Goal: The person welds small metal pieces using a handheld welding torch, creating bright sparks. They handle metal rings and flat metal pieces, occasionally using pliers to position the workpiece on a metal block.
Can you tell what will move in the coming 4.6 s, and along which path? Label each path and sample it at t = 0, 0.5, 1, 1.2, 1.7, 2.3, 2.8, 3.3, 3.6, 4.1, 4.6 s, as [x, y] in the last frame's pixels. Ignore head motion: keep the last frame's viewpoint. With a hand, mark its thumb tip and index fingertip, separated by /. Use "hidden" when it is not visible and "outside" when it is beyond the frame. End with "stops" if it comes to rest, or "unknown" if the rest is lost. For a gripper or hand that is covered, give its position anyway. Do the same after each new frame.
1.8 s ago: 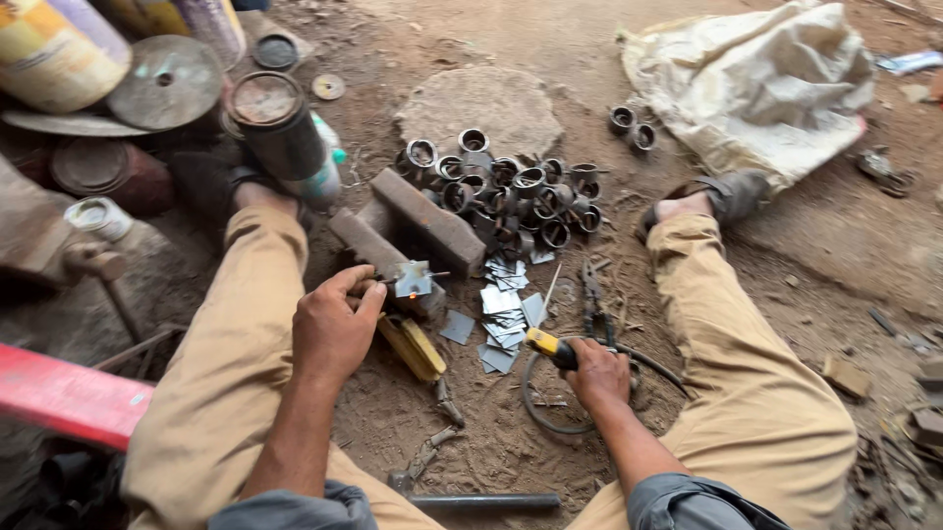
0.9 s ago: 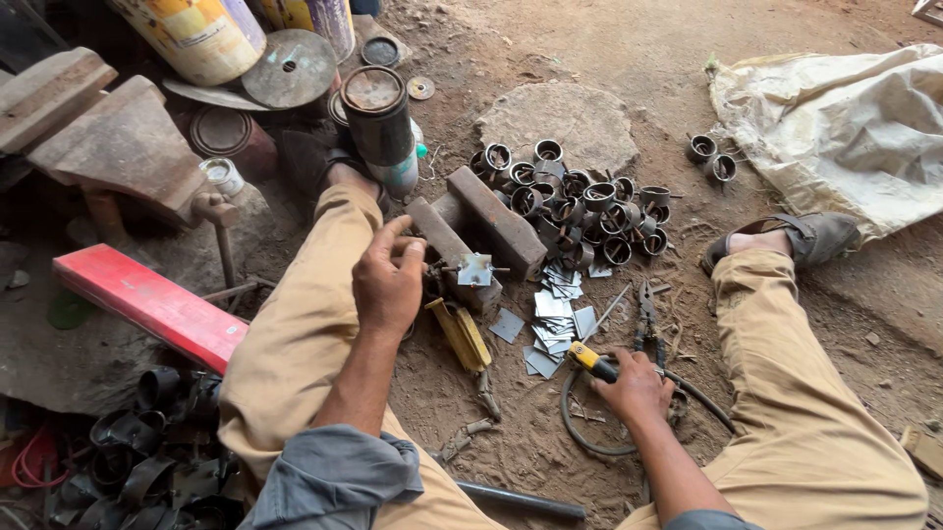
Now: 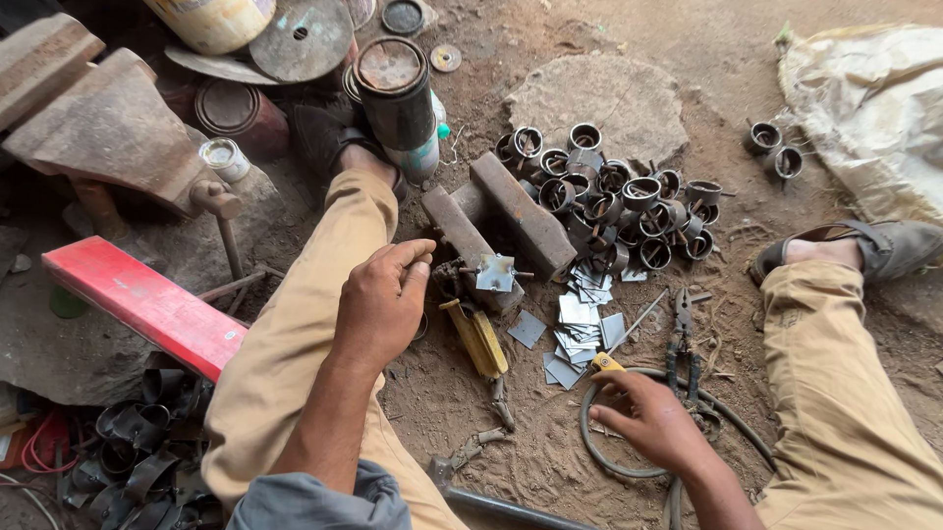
ball-peen hammer: [498, 506] [498, 506] [498, 506] [498, 506] [498, 506] [492, 503] [519, 494] [533, 414] [562, 324] [522, 306] [559, 311]
left hand: [426, 263]/[430, 244] [444, 274]/[445, 253] [447, 270]/[446, 245] [444, 269]/[441, 243] [448, 270]/[446, 242] [442, 242]/[442, 224] [452, 246]/[454, 229] [430, 244]/[434, 225] [428, 238]/[435, 219] [437, 234]/[445, 215] [439, 237]/[449, 220]
right hand: [593, 413]/[594, 384] [572, 427]/[574, 396] [569, 432]/[570, 419] [571, 442]/[574, 438] [560, 452]/[576, 457] [496, 511]/[485, 490] [503, 497]/[496, 471] [539, 431]/[549, 436] [577, 323]/[575, 347] [530, 305]/[547, 319] [570, 314]/[578, 331]

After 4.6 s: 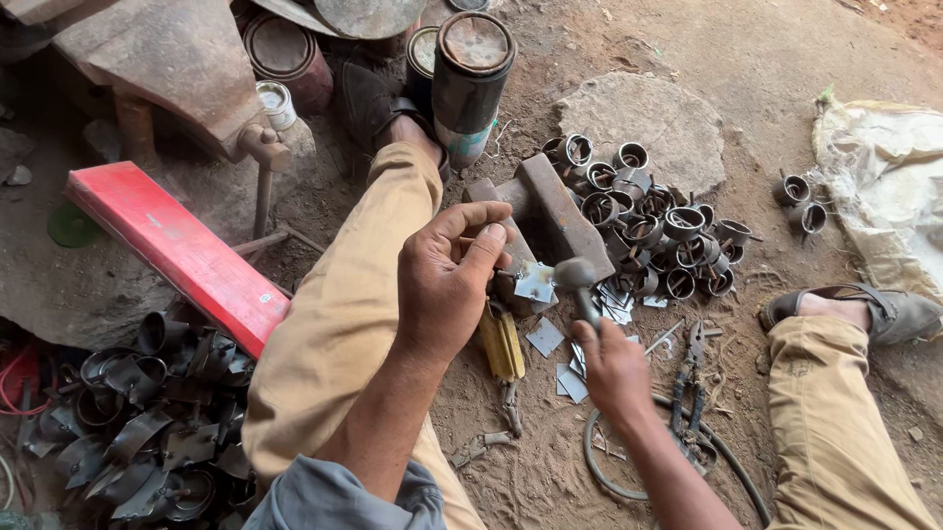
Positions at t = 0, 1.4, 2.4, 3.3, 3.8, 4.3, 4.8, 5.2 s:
ball-peen hammer: [594, 324] [579, 451] stops
dark-handled pliers: [690, 378] [690, 378] [690, 378] [690, 378] [690, 378] [690, 378] [692, 368] [706, 366]
left hand: [498, 228]/[507, 212] [424, 250]/[429, 236] [495, 282]/[500, 265] [529, 281]/[524, 265] [526, 273]/[527, 266] [485, 293]/[484, 262] [472, 300]/[466, 281] [486, 293]/[480, 275]
right hand: [582, 326]/[584, 344] [640, 368]/[651, 373] [672, 370]/[681, 346] [617, 413]/[621, 386] [571, 451]/[574, 419] [649, 375]/[655, 370] [648, 366]/[670, 362] [696, 344]/[680, 363]

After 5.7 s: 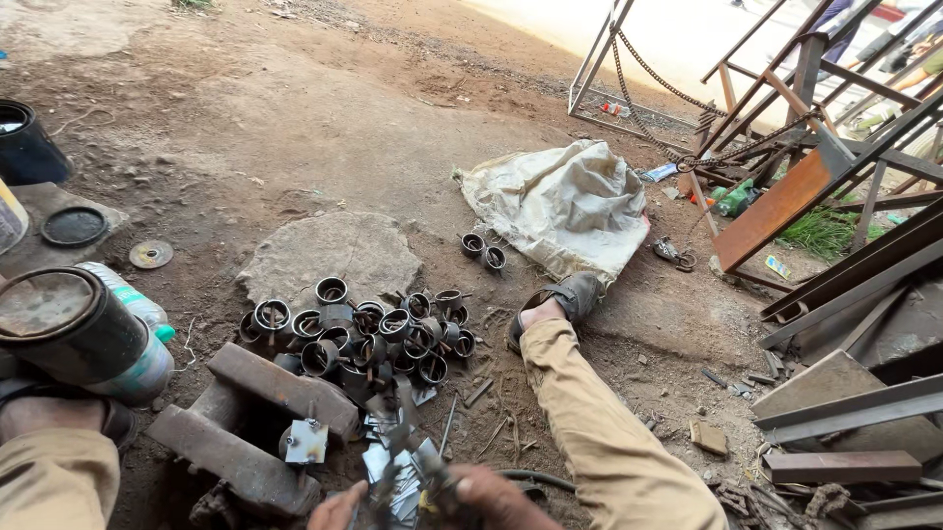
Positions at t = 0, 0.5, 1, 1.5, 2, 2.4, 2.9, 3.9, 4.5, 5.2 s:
dark-handled pliers: [405, 459] [369, 483] [355, 478] [382, 506] [385, 504] [371, 507] [362, 511] [349, 501] outside outside
metal ring with welded square plate: [305, 442] [305, 442] [305, 442] [305, 442] [305, 442] [305, 442] [306, 437] [304, 418] outside outside
left hand: [399, 474]/[397, 439] [405, 451]/[396, 435] [402, 445]/[396, 434] [399, 524]/[389, 517] outside outside [375, 529]/[387, 528] [359, 481]/[365, 494] outside outside
right hand: [454, 485]/[440, 497] [531, 385]/[503, 380] [508, 386]/[498, 384] outside/[397, 524] outside/[404, 527] outside outside outside/[414, 501] [442, 512]/[432, 477] outside/[415, 493]

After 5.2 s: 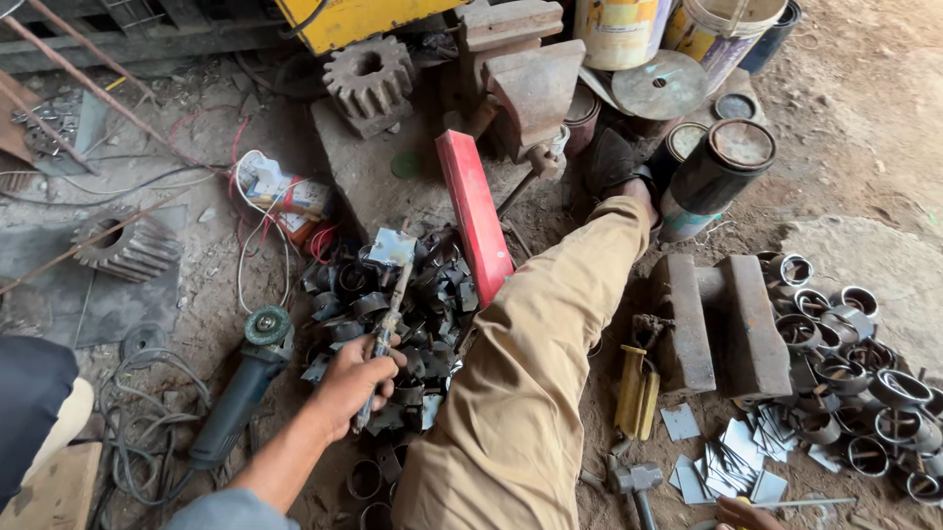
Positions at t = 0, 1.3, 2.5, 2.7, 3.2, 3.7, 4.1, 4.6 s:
dark-handled pliers: [385, 339] outside outside stops
metal ring with welded square plate: [392, 249] [421, 267] stops
metal ring with cross pin: hidden hidden [926, 456] [926, 456] [920, 432] [900, 414] [732, 368] [700, 360]
left hand: [393, 360]/[400, 340] outside/[634, 508] [656, 380]/[678, 371] [671, 387]/[689, 381] [676, 402]/[693, 386] [663, 396]/[680, 375] [675, 336]/[701, 318] [680, 337]/[710, 322]
right hand: [693, 497]/[708, 482] outside/[767, 505] [856, 450]/[879, 453] [909, 413]/[903, 422] [897, 406]/[916, 419] [912, 408]/[908, 413] [771, 393]/[764, 388] [708, 387]/[698, 388]

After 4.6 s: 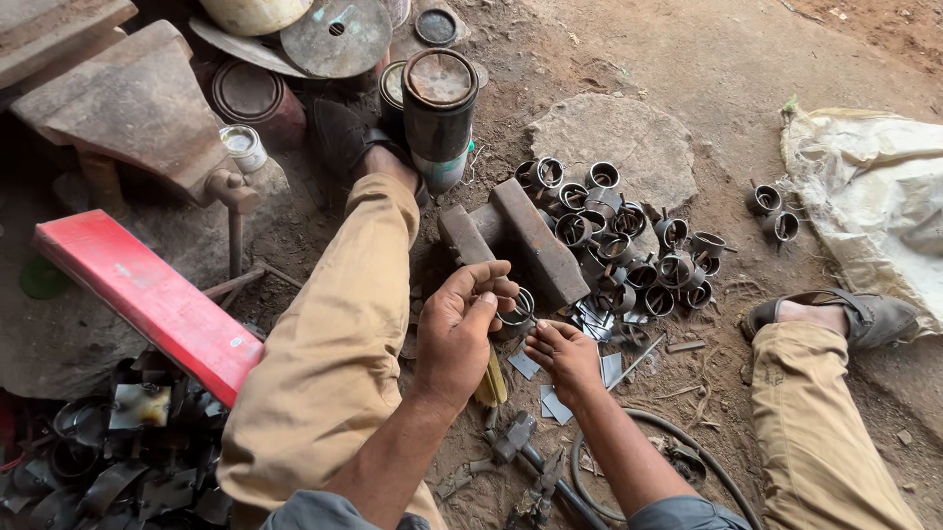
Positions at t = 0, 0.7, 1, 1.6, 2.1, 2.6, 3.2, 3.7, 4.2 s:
left hand: [489, 297]/[507, 268] [480, 288]/[497, 264] [480, 290]/[495, 264] [479, 287]/[496, 264] [482, 289]/[497, 265] [477, 287]/[490, 263] [473, 287]/[482, 264] [415, 311]/[426, 283] [433, 304]/[444, 278]
right hand: [537, 309]/[532, 312] [531, 307]/[524, 310] [541, 310]/[534, 312] [535, 315]/[529, 318] [534, 308]/[527, 310] [579, 316]/[574, 314] [588, 355]/[592, 352] [542, 345]/[570, 342] [548, 356]/[569, 349]

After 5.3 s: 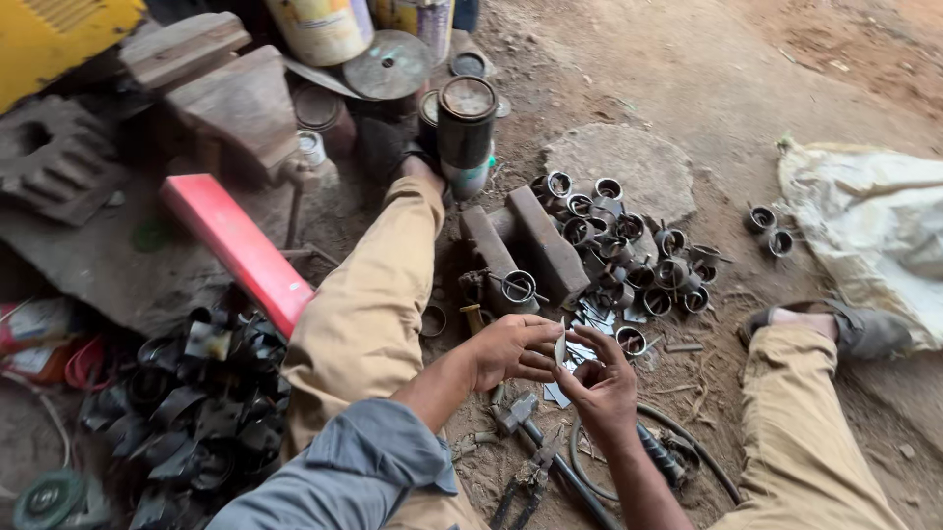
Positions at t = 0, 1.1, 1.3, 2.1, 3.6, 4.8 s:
small square metal plate: [561, 346] [561, 338] [557, 338] [581, 366] [526, 303] [530, 305]
left hand: [556, 324]/[564, 331] [557, 330]/[561, 326] [554, 329]/[559, 324] [515, 280]/[502, 251] [470, 256]/[476, 241] [480, 261]/[491, 250]
right hand: [556, 366]/[578, 323] [548, 366]/[566, 326] [545, 363]/[563, 324] [568, 367]/[589, 360] [521, 324]/[527, 285] [534, 329]/[547, 293]

